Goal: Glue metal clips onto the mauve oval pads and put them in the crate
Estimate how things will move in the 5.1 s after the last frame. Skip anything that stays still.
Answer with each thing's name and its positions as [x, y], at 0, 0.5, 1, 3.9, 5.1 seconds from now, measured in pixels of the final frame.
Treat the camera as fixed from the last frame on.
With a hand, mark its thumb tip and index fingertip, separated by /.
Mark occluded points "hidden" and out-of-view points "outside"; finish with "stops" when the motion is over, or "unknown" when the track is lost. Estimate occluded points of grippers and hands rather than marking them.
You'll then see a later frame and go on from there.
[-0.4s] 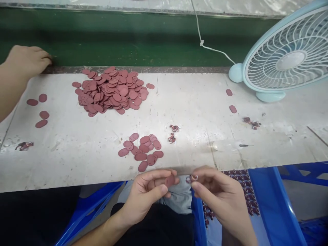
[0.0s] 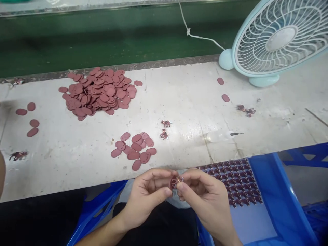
clear plastic glue bottle: [218, 136] [218, 136] [218, 136] [218, 136] [216, 173]
mauve oval pad: [151, 152] [151, 152] [151, 152] [142, 163] [167, 172]
left hand: [172, 190]/[171, 176] [174, 190]/[174, 191] [172, 187]/[173, 186] [145, 164]/[145, 155] [161, 162]/[167, 162]
right hand: [177, 184]/[179, 181] [180, 186]/[183, 185] [182, 181]/[184, 180] [233, 210]/[231, 209] [222, 173]/[204, 163]

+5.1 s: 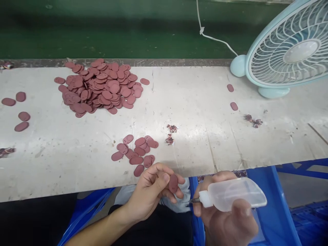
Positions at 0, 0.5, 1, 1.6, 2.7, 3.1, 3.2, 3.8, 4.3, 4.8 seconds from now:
clear plastic glue bottle: [233, 195] [244, 218] [238, 220] [243, 226] [222, 146] stops
mauve oval pad: [173, 183] [181, 188] [180, 189] [179, 189] [159, 181] [152, 182] [152, 182] [167, 183] [171, 186] [168, 189]
metal clip with ring: [172, 128] [172, 128] [172, 128] [172, 128] [172, 128] [186, 130] [187, 141] [175, 180] [178, 181] [178, 184]
left hand: [169, 173]/[175, 173] [177, 191]/[184, 178] [177, 193]/[185, 180] [175, 190]/[184, 180] [155, 182]/[159, 173] [148, 185]/[154, 172] [150, 185]/[154, 172] [165, 192]/[164, 183] [167, 192]/[167, 193] [167, 197]/[165, 190]
right hand: [245, 199]/[219, 181] [231, 220]/[225, 188] [213, 217]/[217, 191] [231, 225]/[225, 196] [195, 146]/[186, 141] [182, 133]/[180, 131] [183, 146]/[182, 143] [173, 188]/[169, 181] [176, 190]/[175, 183] [176, 192]/[176, 186]

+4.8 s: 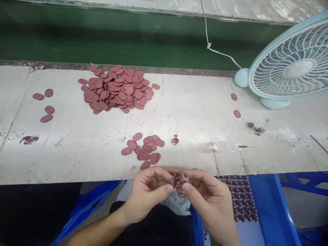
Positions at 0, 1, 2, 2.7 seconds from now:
mauve oval pad: [175, 180] [178, 183] [180, 184] [180, 186]
metal clip with ring: [183, 179] [184, 179] [188, 185] [188, 186]
left hand: [174, 188]/[173, 182] [176, 190]/[178, 189] [175, 193]/[181, 190] [176, 195]/[181, 192]
right hand: [182, 183]/[182, 178] [183, 185]/[182, 179] [186, 194]/[188, 184] [188, 192]/[189, 186]

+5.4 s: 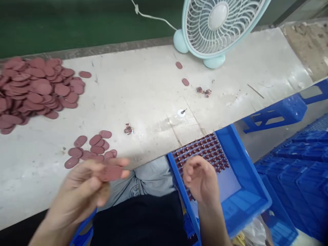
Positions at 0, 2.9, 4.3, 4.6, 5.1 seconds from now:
clear plastic glue bottle: [173, 119] [181, 160] [161, 119] stops
mauve oval pad: [111, 172] [118, 179] [93, 177] [94, 176] [96, 171]
metal clip with ring: [128, 128] [128, 128] [130, 181] [128, 169] [128, 166]
left hand: [103, 173]/[106, 167] [132, 184]/[137, 167] [109, 181]/[107, 168] [113, 181]/[109, 167] [116, 175]/[111, 177]
right hand: [203, 160]/[186, 162] [177, 157]/[163, 151] [124, 186]/[106, 177] [122, 176]/[114, 171] [119, 173]/[116, 169]

